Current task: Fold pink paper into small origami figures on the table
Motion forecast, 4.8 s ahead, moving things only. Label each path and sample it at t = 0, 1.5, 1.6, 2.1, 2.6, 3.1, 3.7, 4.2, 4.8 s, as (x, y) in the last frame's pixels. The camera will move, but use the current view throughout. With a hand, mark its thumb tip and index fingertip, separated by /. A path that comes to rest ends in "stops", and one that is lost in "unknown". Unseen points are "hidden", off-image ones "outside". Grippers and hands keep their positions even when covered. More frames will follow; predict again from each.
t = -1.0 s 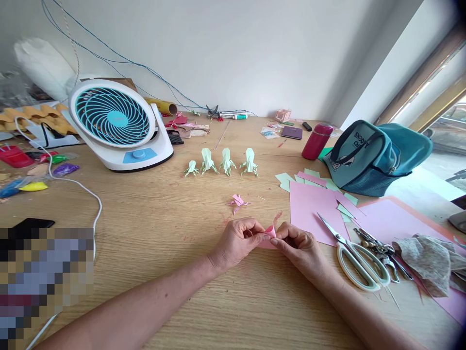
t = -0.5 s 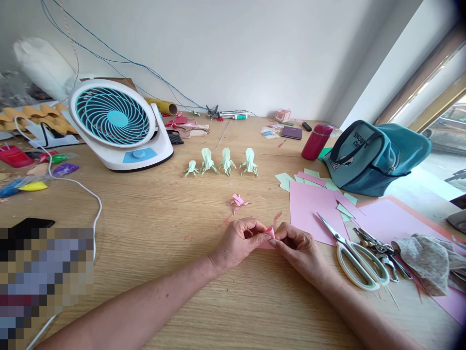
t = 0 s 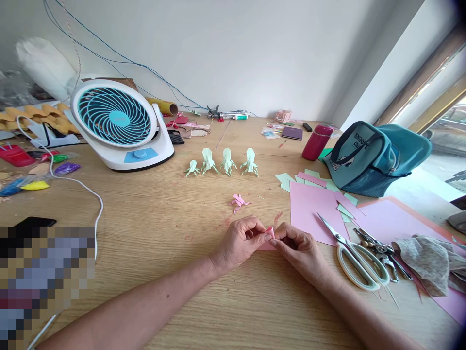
pink paper folded into a triangle: (269, 238) (272, 237) (272, 237) (272, 239) (272, 241) (271, 245) (270, 250) stops

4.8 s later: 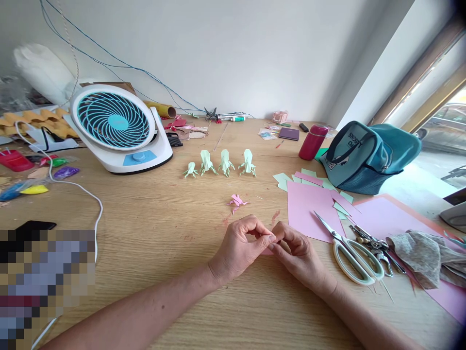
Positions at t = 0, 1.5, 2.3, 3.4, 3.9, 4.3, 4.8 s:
pink paper folded into a triangle: (267, 249) (263, 245) (270, 233) (270, 233) (274, 233) (272, 231) (267, 234)
left hand: (275, 236)/(271, 243) (268, 227)/(266, 233) (263, 236)/(261, 242) (268, 233)/(262, 241) (260, 228)/(259, 238) (260, 228)/(258, 239) (260, 223)/(250, 218)
right hand: (268, 246)/(273, 251) (269, 239)/(273, 246) (274, 233)/(278, 240) (271, 236)/(272, 242) (280, 228)/(278, 245) (278, 230)/(280, 234) (268, 241)/(276, 248)

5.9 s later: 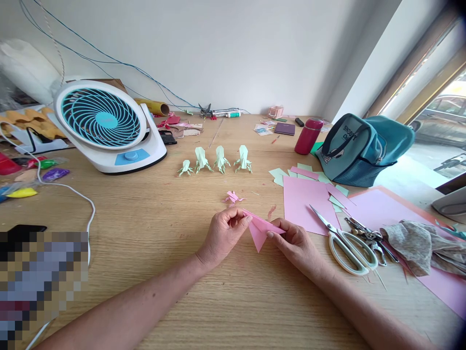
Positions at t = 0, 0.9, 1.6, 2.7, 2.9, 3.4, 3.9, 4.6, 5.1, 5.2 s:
left hand: (250, 217)/(248, 226) (255, 225)/(245, 234) (263, 229)/(255, 235) (270, 237)/(268, 238) (270, 235)/(268, 238) (275, 240)/(271, 239) (280, 243)/(272, 256) (270, 238)/(270, 242) (270, 239)/(270, 237) (269, 239)/(270, 237)
right hand: (267, 232)/(270, 239) (273, 226)/(268, 219) (267, 232)/(266, 238) (270, 238)/(269, 242) (270, 237)/(269, 244) (270, 238)/(272, 247) (270, 237)/(275, 246) (269, 241)/(271, 244) stops

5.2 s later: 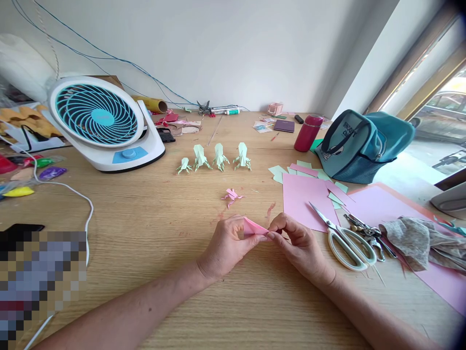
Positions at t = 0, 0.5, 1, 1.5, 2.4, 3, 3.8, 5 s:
pink paper folded into a triangle: (253, 228) (262, 234) (266, 264) (263, 268) (263, 270) (255, 268) (245, 248) (246, 252)
left hand: (268, 236)/(269, 234) (263, 238)/(272, 234) (277, 274)/(276, 272) (264, 270)/(270, 253) (279, 282)/(265, 232) (258, 252)/(261, 230) (252, 261)/(245, 229) (243, 272)/(256, 250)
right hand: (269, 232)/(272, 239) (272, 232)/(270, 235) (266, 250)/(265, 257) (271, 238)/(264, 244) (276, 229)/(267, 229) (279, 229)/(269, 226) (278, 230)/(268, 230) (254, 270)/(244, 248)

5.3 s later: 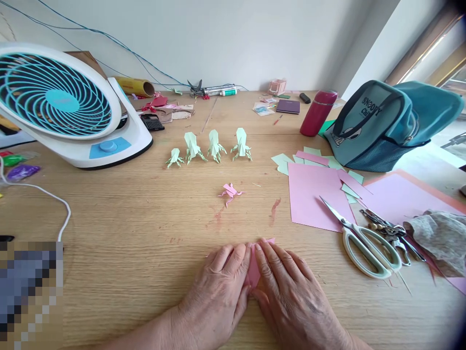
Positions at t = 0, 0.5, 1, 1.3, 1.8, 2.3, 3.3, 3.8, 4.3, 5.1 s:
pink paper folded into a triangle: (252, 262) (253, 262) (254, 263) (250, 270) (248, 270) (243, 268) (242, 263) (244, 266) (244, 270) (242, 276)
left hand: (244, 283)/(257, 250) (247, 283)/(254, 249) (252, 283)/(257, 251) (251, 282)/(258, 262) (250, 289)/(249, 256) (235, 278)/(223, 247) (230, 274)/(223, 246) (238, 279)/(225, 245) (233, 289)/(221, 254) (220, 288)/(219, 257)
right hand: (257, 283)/(253, 250) (263, 278)/(262, 246) (268, 270)/(260, 251) (269, 275)/(266, 277) (283, 286)/(280, 292) (283, 287)/(280, 282) (285, 287)/(280, 283) (289, 259)/(286, 256) (288, 254)/(279, 246) (279, 259)/(278, 268)

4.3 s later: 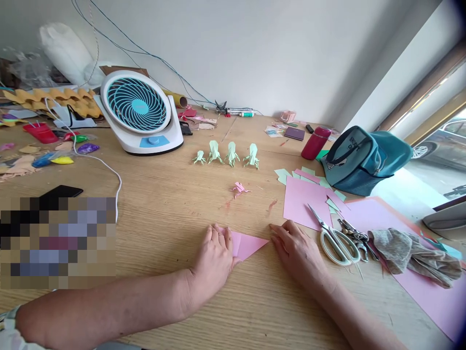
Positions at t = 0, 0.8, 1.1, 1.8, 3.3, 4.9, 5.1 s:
pink paper folded into a triangle: (242, 244) (241, 245) (240, 246) (248, 253) (255, 253) stops
left hand: (231, 256)/(226, 230) (224, 249)/(225, 230) (223, 251)/(226, 232) (235, 268)/(243, 251) (245, 257)/(252, 253) (242, 246)/(248, 245) (243, 247)/(249, 247)
right hand: (277, 236)/(270, 231) (270, 237)/(268, 245) (265, 241)/(265, 243) (269, 239)/(271, 246) (265, 248)/(266, 229) (269, 248)/(268, 241) (270, 248)/(271, 239)

